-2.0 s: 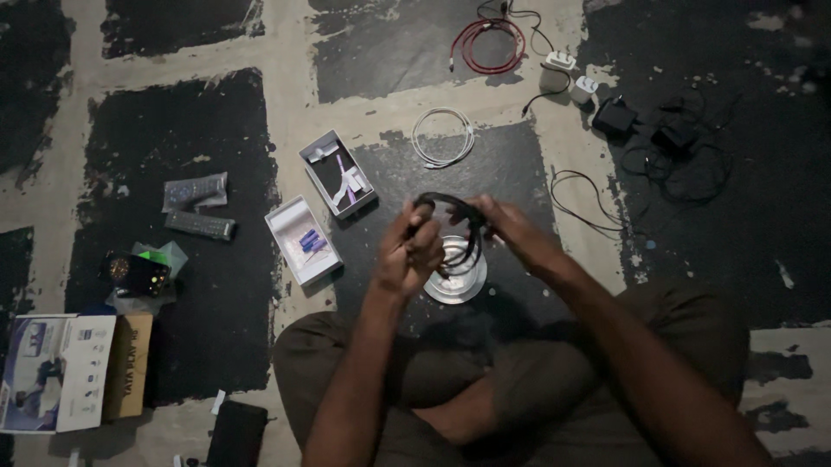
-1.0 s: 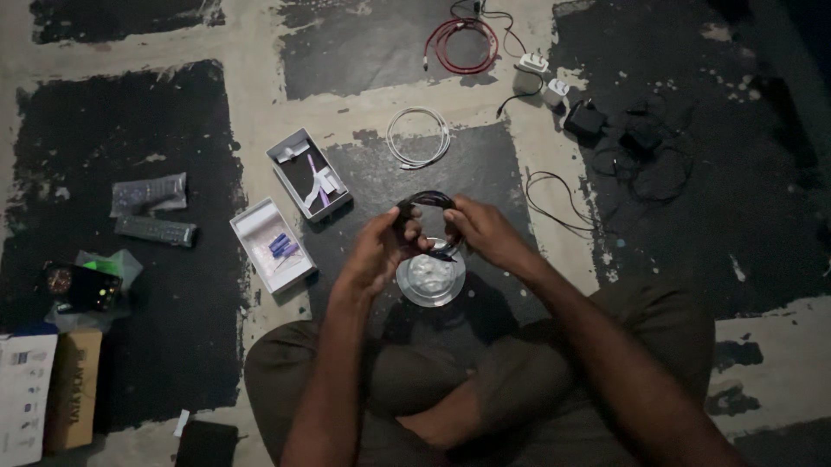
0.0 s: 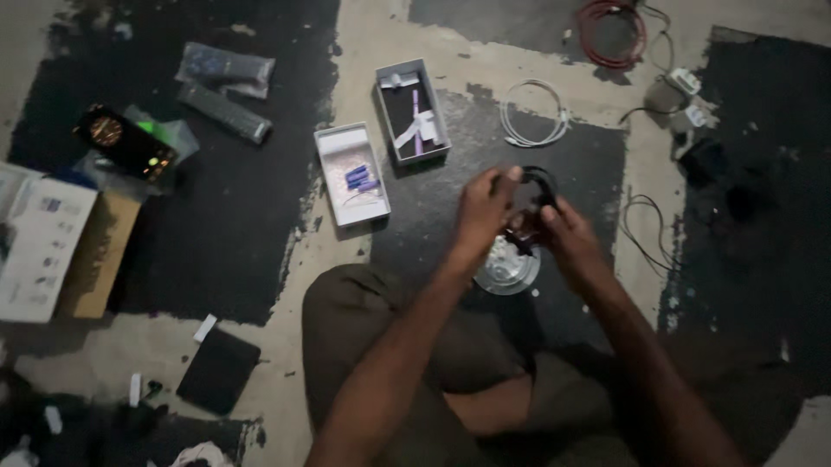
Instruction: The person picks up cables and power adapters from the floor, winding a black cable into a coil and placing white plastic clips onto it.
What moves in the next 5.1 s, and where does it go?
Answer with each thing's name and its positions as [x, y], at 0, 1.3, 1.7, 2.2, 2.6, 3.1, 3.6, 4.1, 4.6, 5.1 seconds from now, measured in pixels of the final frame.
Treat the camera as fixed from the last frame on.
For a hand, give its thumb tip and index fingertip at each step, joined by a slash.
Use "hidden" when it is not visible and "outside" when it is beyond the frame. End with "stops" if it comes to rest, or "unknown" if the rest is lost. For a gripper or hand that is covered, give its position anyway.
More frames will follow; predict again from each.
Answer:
black RCA cable with coloured plugs: [527, 205] [511, 205] [509, 207] [529, 231] [531, 246] [531, 242] [515, 247] [514, 243] [512, 250] [524, 254]
left hand: [516, 169]/[519, 182] [470, 186]/[487, 198] [467, 196]/[485, 200] [524, 195]/[525, 169] [550, 206]/[554, 201] [528, 194]/[532, 196] [498, 199]/[507, 200] [494, 196]/[505, 195] [502, 202]/[507, 192] [534, 239]/[528, 213]
right hand: [552, 207]/[529, 205] [531, 229]/[535, 191] [528, 231]/[533, 195] [535, 230]/[529, 212] [535, 237]/[526, 225] [562, 208]/[533, 213] [540, 237]/[532, 206] [512, 261]/[525, 198] [522, 242]/[519, 210] [530, 243]/[525, 211]

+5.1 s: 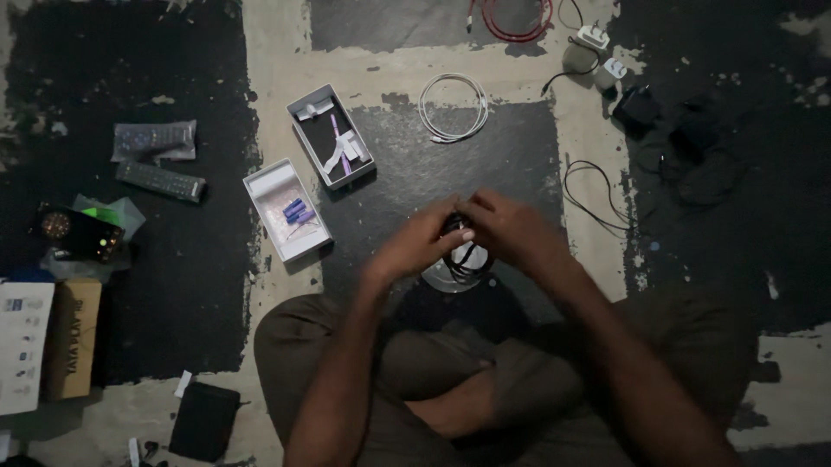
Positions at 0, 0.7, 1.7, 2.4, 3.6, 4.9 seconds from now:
black RCA cable with coloured plugs: [465, 246] [465, 234] [310, 174] [233, 174] [246, 172] [487, 183]
left hand: [469, 231]/[464, 205] [459, 225]/[457, 207] [283, 172]/[283, 162] [196, 178]/[208, 178] [210, 173]/[221, 176] [470, 180]/[471, 155]
right hand: [469, 234]/[456, 204] [471, 225]/[473, 199] [353, 143]/[354, 133] [299, 217]/[304, 214] [306, 185]/[302, 178] [488, 207]/[496, 202]

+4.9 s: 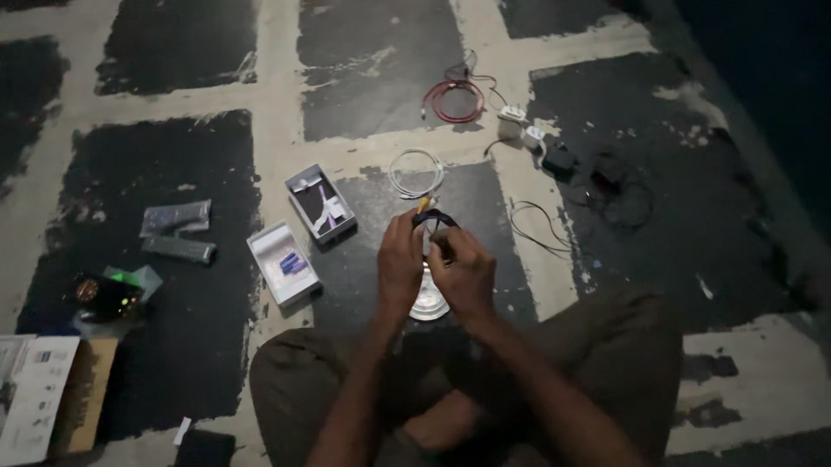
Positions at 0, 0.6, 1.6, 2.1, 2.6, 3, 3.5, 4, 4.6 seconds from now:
black RCA cable with coloured plugs: [431, 227] [445, 232] [441, 264] [443, 266] [436, 246] [427, 238] [411, 227] [419, 229] [422, 229]
left hand: [418, 227]/[417, 209] [432, 232]/[417, 201] [436, 242]/[438, 230] [439, 246]/[440, 240] [439, 248]/[438, 225] [418, 240]/[425, 238] stops
right hand: [434, 245]/[438, 239] [443, 244]/[446, 230] [450, 241]/[443, 230] [454, 249]/[442, 236] [442, 240]/[441, 229] [429, 243]/[424, 227] [433, 233]/[436, 226] [445, 229]/[449, 216] [435, 238]/[435, 226]

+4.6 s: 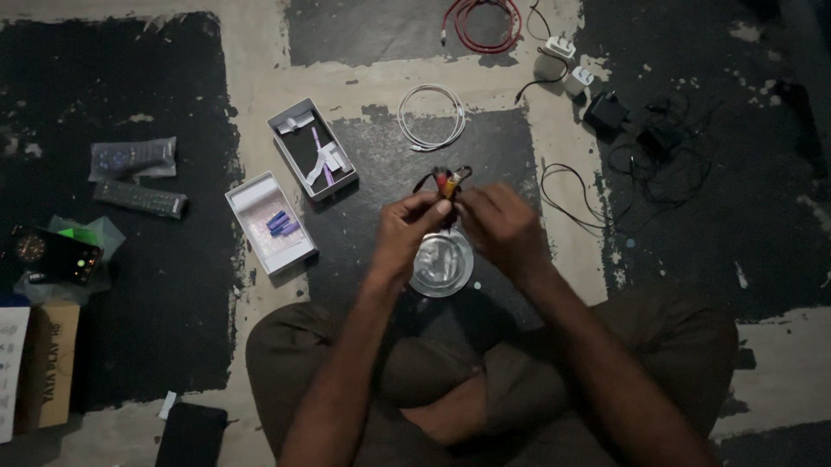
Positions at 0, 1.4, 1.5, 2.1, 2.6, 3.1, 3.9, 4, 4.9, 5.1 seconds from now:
black RCA cable with coloured plugs: [445, 195] [466, 177] [463, 178] [463, 176] [459, 190] [447, 204] [461, 191] [471, 181] stops
left hand: [444, 208]/[449, 199] [450, 208]/[454, 195] [446, 205]/[452, 193] [444, 203]/[453, 193] [435, 198]/[445, 186] [423, 200]/[432, 192] [283, 181]/[294, 178] [267, 183]/[276, 181] [248, 158]/[255, 154] [280, 157]/[284, 151]
right hand: [461, 208]/[463, 195] [473, 206]/[466, 216] [473, 204]/[468, 213] [460, 207]/[467, 189] [456, 207]/[461, 189] [468, 201]/[466, 189] [485, 184]/[500, 182] [486, 183]/[503, 175] [346, 158]/[354, 152] [364, 165]/[371, 159]

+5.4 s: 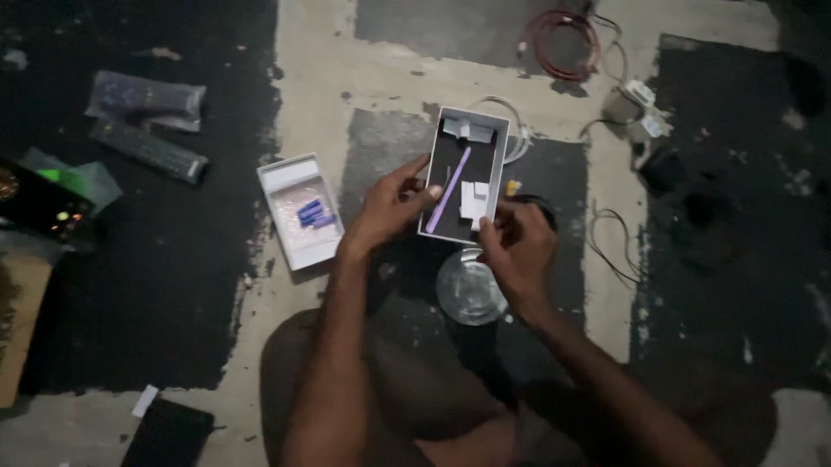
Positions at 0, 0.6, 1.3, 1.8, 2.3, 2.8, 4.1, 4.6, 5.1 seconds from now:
grey open box with purple pen and labels: [464, 176] [469, 257] [471, 261] [466, 252] [369, 150] [401, 175] stops
white label strip: hidden [459, 278] [460, 273] [460, 270] [497, 238] [500, 238] [575, 282] [506, 255] [479, 242]
left hand: [435, 193]/[423, 156] [454, 234]/[460, 218] [456, 237]/[462, 230] [451, 231]/[457, 213] [354, 166]/[334, 144] [393, 167]/[385, 148] [565, 291]/[579, 289] [527, 263]/[513, 247] [492, 244]/[482, 231]
right hand: [481, 222]/[489, 212] [497, 268]/[502, 255] [457, 286]/[447, 278] [471, 267]/[466, 256] [507, 229]/[507, 220] [511, 228]/[512, 216] [573, 269]/[552, 254] [536, 267]/[531, 264] [532, 326]/[527, 304]

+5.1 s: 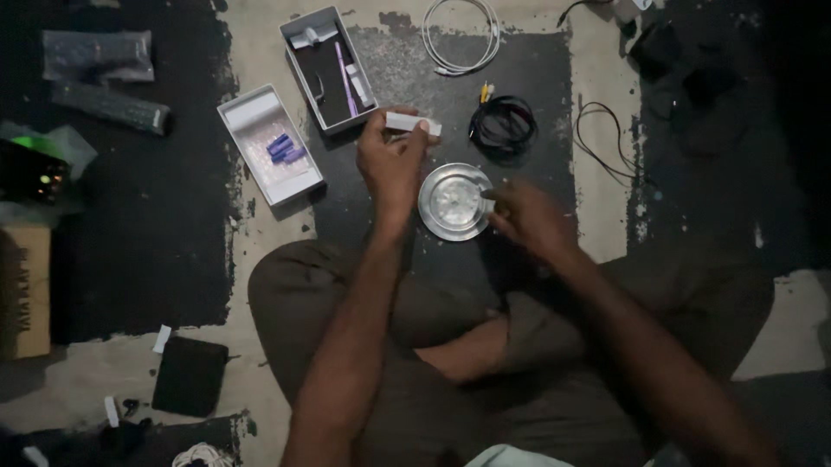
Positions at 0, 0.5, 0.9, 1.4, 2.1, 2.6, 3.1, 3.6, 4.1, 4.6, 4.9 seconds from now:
white label strip: [413, 125] [417, 129] [421, 130] [426, 134] [441, 144] [445, 154] [441, 137] [444, 136] [447, 144] [465, 153] [460, 151]
left hand: [425, 124]/[414, 112] [426, 133]/[414, 124] [429, 135]/[416, 125] [433, 138]/[421, 126] [442, 147]/[433, 138] [444, 147]/[432, 140] [442, 147]/[436, 139] [446, 146]/[438, 138] [449, 156]/[441, 145] [448, 148]/[448, 135] [456, 149]/[452, 138]
right hand: [491, 212]/[484, 191] [485, 216]/[463, 195] [480, 217]/[468, 197] [477, 218]/[468, 192] [473, 209]/[477, 192] [479, 200]/[479, 185] [474, 209]/[466, 191] [478, 208]/[474, 193] [460, 182]/[471, 160] [507, 162]/[509, 144] [504, 169]/[511, 144]

